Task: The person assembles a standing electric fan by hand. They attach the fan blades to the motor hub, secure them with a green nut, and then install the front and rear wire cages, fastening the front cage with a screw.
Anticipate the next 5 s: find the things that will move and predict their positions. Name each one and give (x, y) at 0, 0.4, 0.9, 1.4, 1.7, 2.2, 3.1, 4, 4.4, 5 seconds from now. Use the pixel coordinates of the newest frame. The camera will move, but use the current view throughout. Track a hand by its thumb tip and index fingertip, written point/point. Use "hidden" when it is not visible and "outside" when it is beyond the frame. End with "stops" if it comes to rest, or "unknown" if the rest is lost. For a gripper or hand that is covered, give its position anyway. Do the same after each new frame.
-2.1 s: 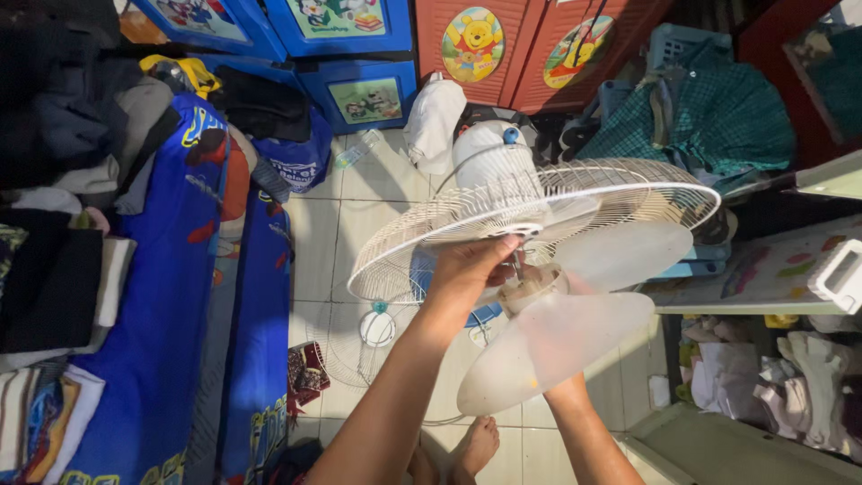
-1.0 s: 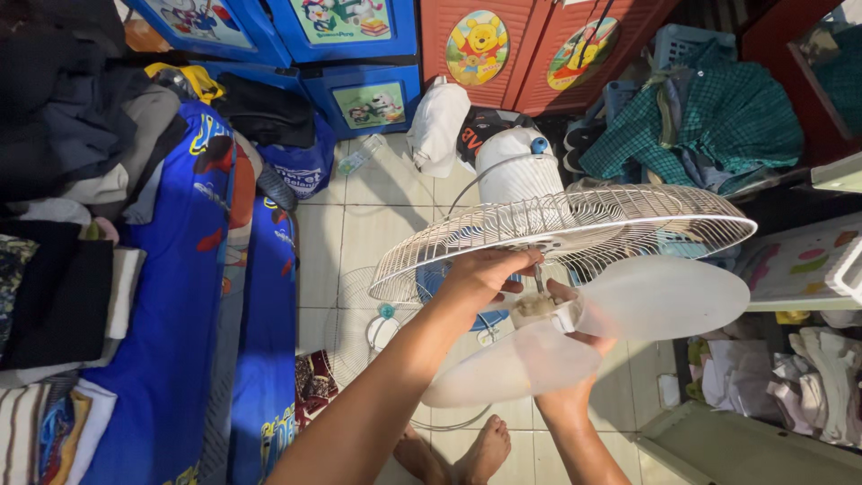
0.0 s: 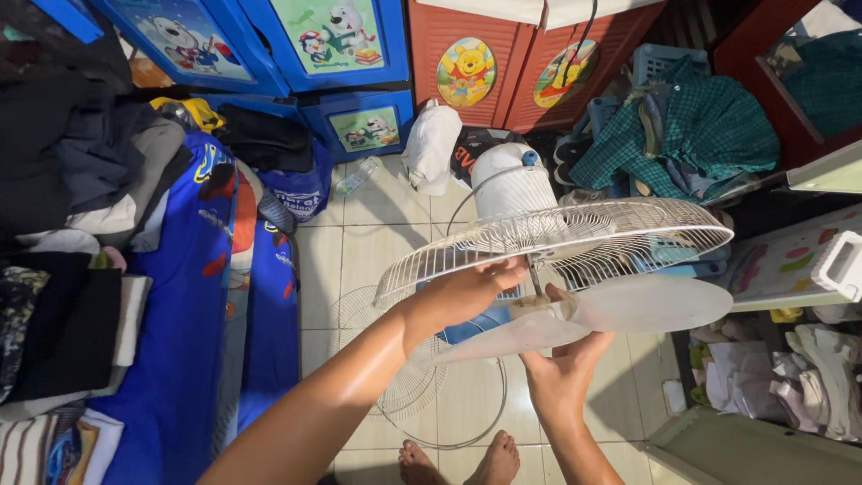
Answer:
translucent white fan blades: (545, 314) (548, 297) (544, 304) (545, 324) (541, 332) (537, 312) (533, 294) (536, 279) (536, 286) (531, 306)
left hand: (522, 270)/(532, 265) (504, 261)/(533, 257) (502, 255)/(533, 264) (500, 280)/(536, 267) (505, 298)/(536, 272) (508, 269)/(520, 285) (436, 295)/(472, 283) (536, 195)/(514, 147) (531, 198)/(508, 150) (533, 201)/(509, 155)
right hand: (512, 334)/(584, 298) (523, 318)/(580, 295) (517, 327)/(582, 295) (526, 341)/(591, 308) (526, 347)/(591, 312) (517, 334)/(583, 301) (510, 311)/(573, 300) (509, 305)/(572, 281) (508, 307)/(568, 285) (509, 313)/(563, 298)

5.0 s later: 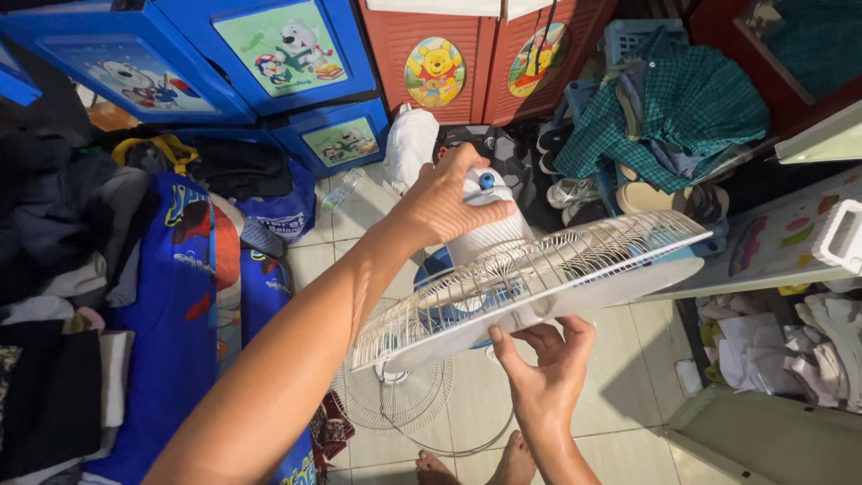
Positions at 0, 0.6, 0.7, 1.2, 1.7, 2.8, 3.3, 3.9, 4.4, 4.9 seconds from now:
translucent white fan blades: (528, 310) (535, 338) (535, 344) (537, 355) (540, 336) (526, 295) (530, 262) stops
standing fan with rear wire cage: (506, 264) (512, 274) (512, 275) (515, 280) (516, 280) (513, 259) (504, 214) stops
green nut: hidden hidden hidden hidden hidden hidden (385, 351) (385, 351) (388, 364) (399, 381)
left hand: (509, 212)/(481, 164) (511, 214)/(485, 164) (512, 214)/(486, 163) (512, 217)/(487, 165) (513, 218)/(487, 166) (494, 211)/(472, 157) (315, 407)/(334, 389) (375, 432)/(377, 431) (384, 397)/(382, 395) (375, 415)/(373, 412)
right hand: (495, 333)/(551, 311) (503, 357)/(571, 321) (510, 360)/(578, 325) (513, 372)/(578, 330) (510, 356)/(566, 327) (497, 334)/(552, 298) (590, 326)/(532, 346) (411, 403)/(421, 399) (395, 374)/(383, 358) (403, 375)/(407, 372)

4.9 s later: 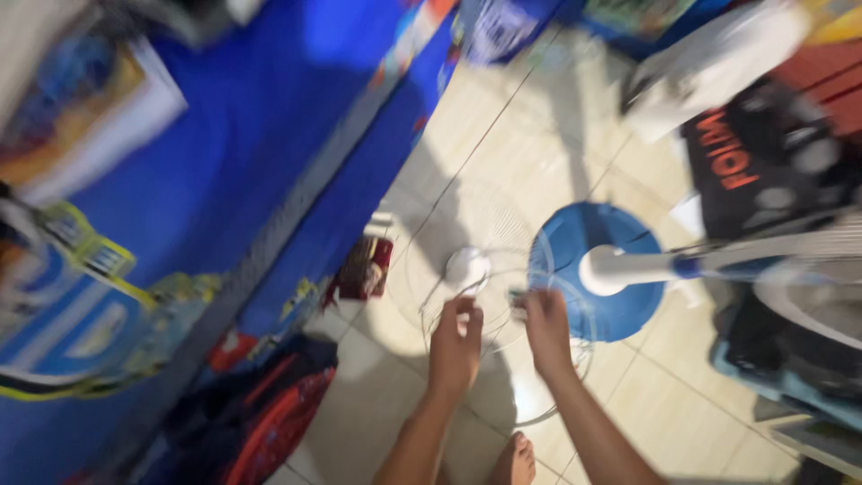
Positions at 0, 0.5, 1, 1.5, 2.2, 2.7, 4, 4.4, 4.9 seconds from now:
green nut: (519, 296) outside outside outside outside outside outside outside outside
left hand: (478, 311)/(472, 303) outside outside outside outside outside outside outside outside
right hand: (529, 294)/(528, 294) outside outside outside outside outside outside outside outside

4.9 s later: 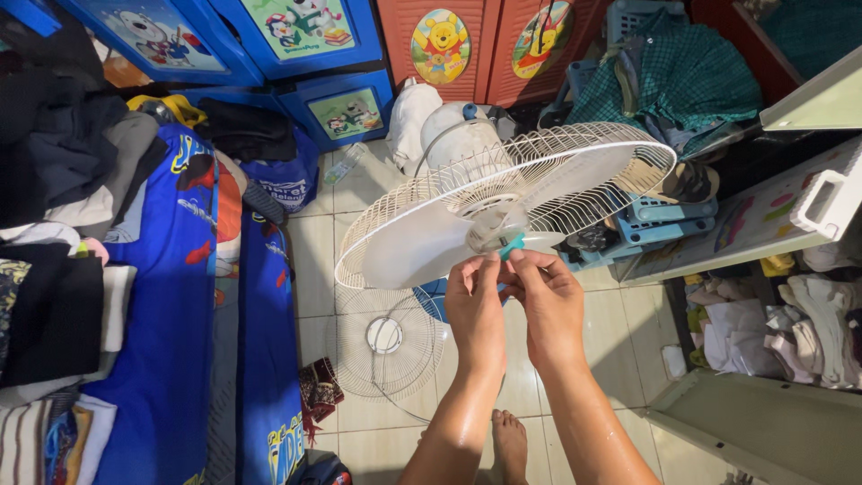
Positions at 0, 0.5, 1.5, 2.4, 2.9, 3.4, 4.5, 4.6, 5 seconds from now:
green nut: (512, 247) (507, 248) (505, 250) (505, 250) (507, 248) (501, 247) (502, 248) (498, 242) (495, 242)
left hand: (491, 257)/(493, 258) (487, 257)/(486, 260) (491, 262)/(506, 262) (480, 266)/(497, 262) (480, 272)/(494, 263) (475, 270)/(495, 265) (489, 259)/(504, 248) (473, 261)/(499, 247) (476, 259)/(489, 251)
right hand: (519, 256)/(519, 257) (519, 256)/(523, 258) (520, 261)/(522, 259) (525, 266)/(524, 257) (531, 267)/(526, 256) (531, 271)/(524, 257) (523, 267)/(518, 254) (528, 266)/(523, 251) (521, 267)/(519, 253)

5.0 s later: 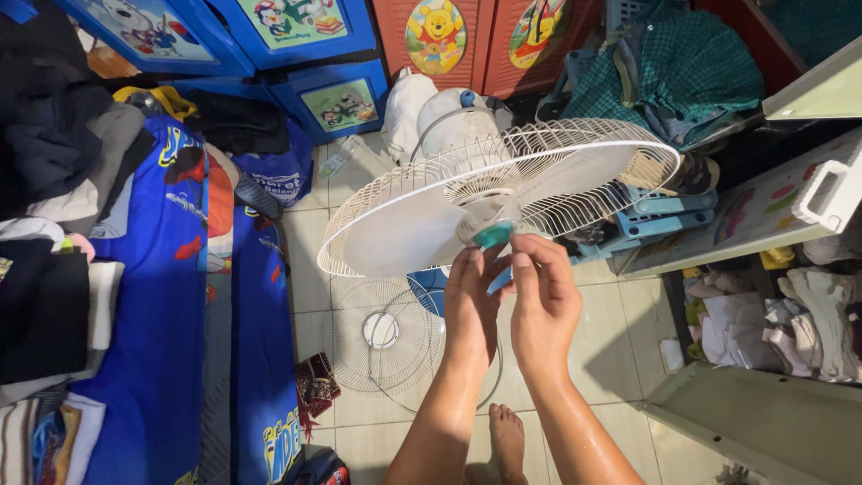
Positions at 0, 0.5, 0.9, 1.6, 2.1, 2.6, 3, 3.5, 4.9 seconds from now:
translucent white fan blades: (488, 218) (488, 218) (487, 217) (494, 210) (491, 216) (512, 221) stops
green nut: (493, 236) (495, 242) (502, 237) (508, 228) (503, 240) (520, 241) stops
white cage rim ring: (436, 356) (436, 356) (436, 356) (436, 356) (436, 356) (436, 356) (436, 356) (436, 356) (484, 440)
left hand: (474, 254)/(488, 245) (471, 257)/(487, 257) (523, 243)/(499, 202) (492, 220)/(489, 212) (489, 225)/(480, 231) (489, 248)/(469, 216) (374, 377)/(367, 366) (363, 418)/(353, 415) (418, 446)/(396, 423)
right hand: (520, 261)/(518, 247) (524, 253)/(514, 257) (518, 239)/(484, 243) (498, 239)/(519, 242) (512, 240)/(515, 246) (528, 251)/(534, 248) (446, 348)/(452, 335) (397, 359)/(391, 345) (538, 405)/(537, 382)

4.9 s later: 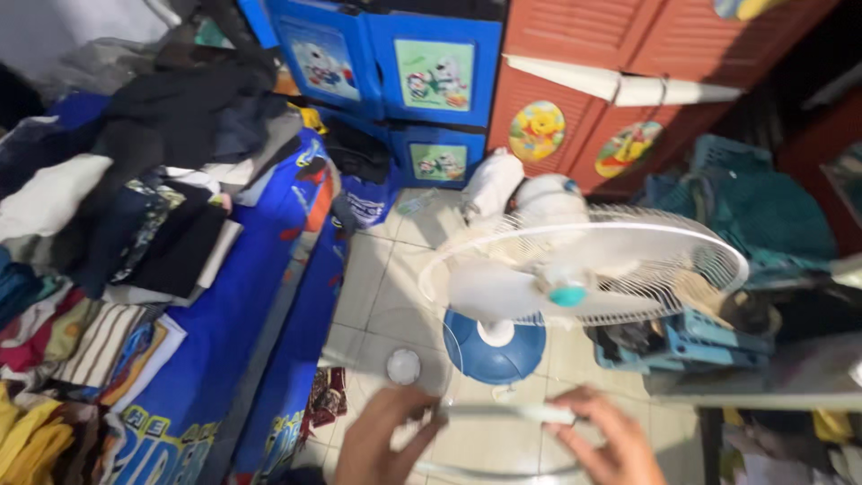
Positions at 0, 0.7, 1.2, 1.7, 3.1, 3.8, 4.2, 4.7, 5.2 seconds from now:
white cage rim ring: (496, 442) (622, 270) (616, 267) (606, 275) (581, 269) (595, 273) (592, 278) stops
left hand: (441, 423)/(431, 394) (564, 223)/(565, 190) (561, 219)/(564, 184) (532, 226)/(545, 207) (432, 262)/(419, 244) (430, 282)/(420, 262) (427, 294)/(418, 274) (436, 294)/(431, 281) (444, 295)/(439, 286)
right hand: (550, 428)/(555, 405) (742, 252)/(755, 222) (749, 239)/(762, 217) (747, 251)/(763, 237) (737, 278)/(753, 289) (704, 291)/(719, 297) (672, 303)/(687, 302) (658, 305)/(659, 303) (647, 310)/(648, 308)

